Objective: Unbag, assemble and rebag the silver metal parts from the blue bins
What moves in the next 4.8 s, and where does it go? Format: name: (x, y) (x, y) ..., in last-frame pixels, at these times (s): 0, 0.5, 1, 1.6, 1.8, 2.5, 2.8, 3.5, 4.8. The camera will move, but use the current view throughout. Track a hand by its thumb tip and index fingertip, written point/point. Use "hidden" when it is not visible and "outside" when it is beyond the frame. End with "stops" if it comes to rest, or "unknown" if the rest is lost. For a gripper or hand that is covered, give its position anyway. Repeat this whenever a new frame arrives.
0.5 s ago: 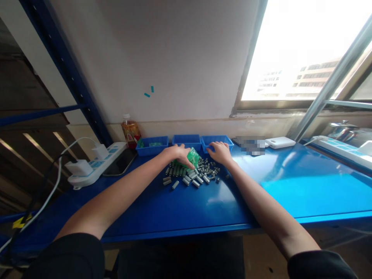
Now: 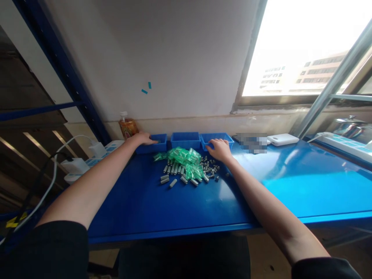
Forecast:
small bunch of green bags: (156, 141) (159, 141) (157, 126) (152, 170) stops
left hand: (159, 144)/(151, 140) (160, 149)/(159, 144) (163, 131)/(159, 123) (168, 146)/(162, 144) (170, 149)/(164, 143) (168, 143)/(161, 145) (176, 154)/(176, 150) (170, 143)/(169, 139) (171, 148)/(174, 153)
right hand: (207, 146)/(208, 145) (207, 146)/(208, 144) (207, 146)/(208, 145) (206, 147)/(209, 145) (207, 147)/(209, 145) (206, 147)/(208, 144) (206, 147)/(208, 144) (196, 143)/(197, 140) (188, 157)/(183, 154)

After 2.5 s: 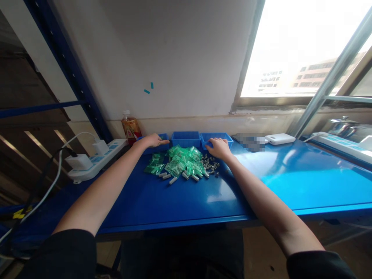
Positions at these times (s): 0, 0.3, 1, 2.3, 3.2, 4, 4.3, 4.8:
small green zip bag: hidden hidden hidden (180, 150) (167, 133) (161, 144) (182, 146) (177, 149)
left hand: (170, 141)/(163, 143) (178, 150)/(177, 146) (171, 141)/(171, 137) (173, 143)/(175, 149) (166, 132)/(165, 140) (161, 147)/(159, 140) (187, 160)/(191, 164) (174, 142)/(173, 147)
right hand: (206, 145)/(208, 142) (206, 144)/(208, 141) (196, 141)/(198, 138) (190, 152)/(184, 149) (181, 159)/(172, 146) (176, 163)/(174, 159) (187, 145)/(188, 155) (185, 155)/(177, 154)

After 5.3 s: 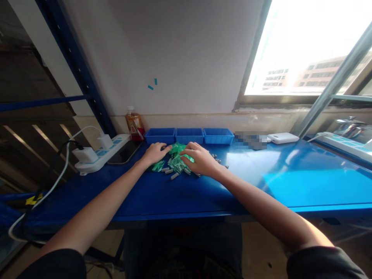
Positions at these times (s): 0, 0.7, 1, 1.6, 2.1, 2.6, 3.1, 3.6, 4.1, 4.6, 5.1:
small green zip bag: hidden hidden hidden hidden (172, 145) (179, 140) (190, 134) (184, 142) (191, 139) (179, 137) (168, 147)
left hand: (171, 148)/(167, 148) (175, 152)/(182, 151) (181, 144)/(184, 148) (175, 143)/(169, 148) (170, 146)/(168, 143) (173, 142)/(174, 140) (189, 147)/(190, 147) (181, 142)/(181, 140) (187, 141)/(188, 145) (174, 138)/(174, 136) (167, 147)/(167, 141)
right hand: (182, 157)/(179, 157) (186, 146)/(187, 154) (191, 146)/(189, 148) (185, 154)/(182, 151) (185, 154)/(182, 152) (180, 152)/(178, 151) (191, 139)/(190, 145) (192, 148)/(185, 144) (194, 141)/(192, 145) (185, 151)/(178, 148) (184, 153)/(183, 151)

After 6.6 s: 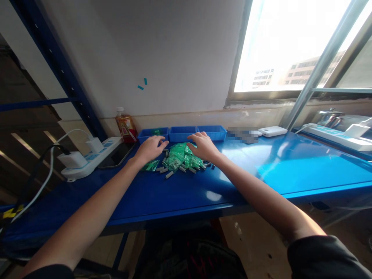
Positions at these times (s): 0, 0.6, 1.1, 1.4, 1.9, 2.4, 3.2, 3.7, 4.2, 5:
small green zip bag: hidden hidden hidden (178, 148) (178, 144) (179, 141) (177, 142) (180, 138) (173, 137) (173, 140)
left hand: (168, 141)/(166, 138) (174, 158)/(171, 156) (174, 153)/(175, 152) (175, 148)/(175, 148) (175, 141)/(172, 141) (174, 140)/(173, 139) (173, 138)/(173, 134) (178, 144)/(175, 140) (171, 140)/(172, 142) (172, 138)/(172, 141)
right hand: (187, 145)/(187, 140) (179, 155)/(179, 151) (179, 159)/(183, 161) (183, 146)/(182, 147) (181, 145)/(184, 147) (188, 143)/(183, 138) (183, 146)/(183, 142) (185, 140)/(188, 145) (181, 144)/(177, 147) (185, 146)/(175, 143)

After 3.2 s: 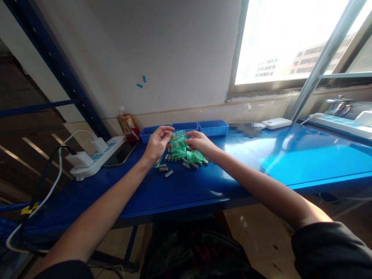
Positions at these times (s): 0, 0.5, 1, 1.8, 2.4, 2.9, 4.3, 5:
small green zip bag: (178, 138) (180, 134) (173, 134) (173, 136) (173, 137) (183, 134) (156, 130) (156, 130)
left hand: (174, 135)/(173, 130) (179, 140)/(176, 136) (172, 137)/(174, 139) (173, 134)/(173, 137) (170, 130)/(176, 142) (184, 144)/(185, 141) (165, 149)/(166, 148) (183, 140)/(182, 141)
right hand: (184, 142)/(184, 138) (186, 136)/(189, 140) (182, 140)/(178, 143) (186, 142)/(177, 139) (183, 141)/(176, 141) (186, 134)/(188, 144) (191, 147)/(184, 141) (187, 144)/(183, 142)

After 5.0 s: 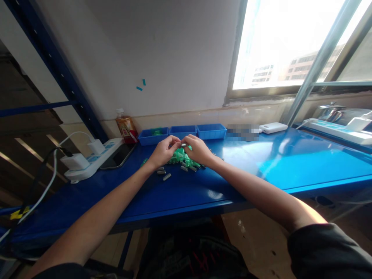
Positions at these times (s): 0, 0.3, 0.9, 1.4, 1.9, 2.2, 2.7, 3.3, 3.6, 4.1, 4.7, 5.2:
small green zip bag: hidden hidden hidden hidden hidden hidden hidden (178, 150) (173, 149) (179, 143) (182, 144) (154, 137)
left hand: (182, 143)/(180, 144) (176, 138)/(176, 139) (169, 138)/(172, 137) (181, 150)/(184, 141) (182, 145)/(182, 149) (184, 145)/(183, 143) (180, 144)/(181, 147) (173, 158)/(173, 154) (172, 145)/(172, 145) (177, 138)/(182, 147) (178, 138)/(182, 145) (154, 132)/(153, 140)
right hand: (185, 147)/(181, 145) (182, 140)/(183, 142) (194, 130)/(195, 134) (189, 142)/(190, 152) (183, 151)/(182, 144) (185, 145)/(187, 147) (184, 142)/(185, 142) (180, 150)/(181, 145) (177, 145)/(177, 146) (186, 145)/(181, 145) (189, 143)/(184, 144) (194, 145)/(181, 141)

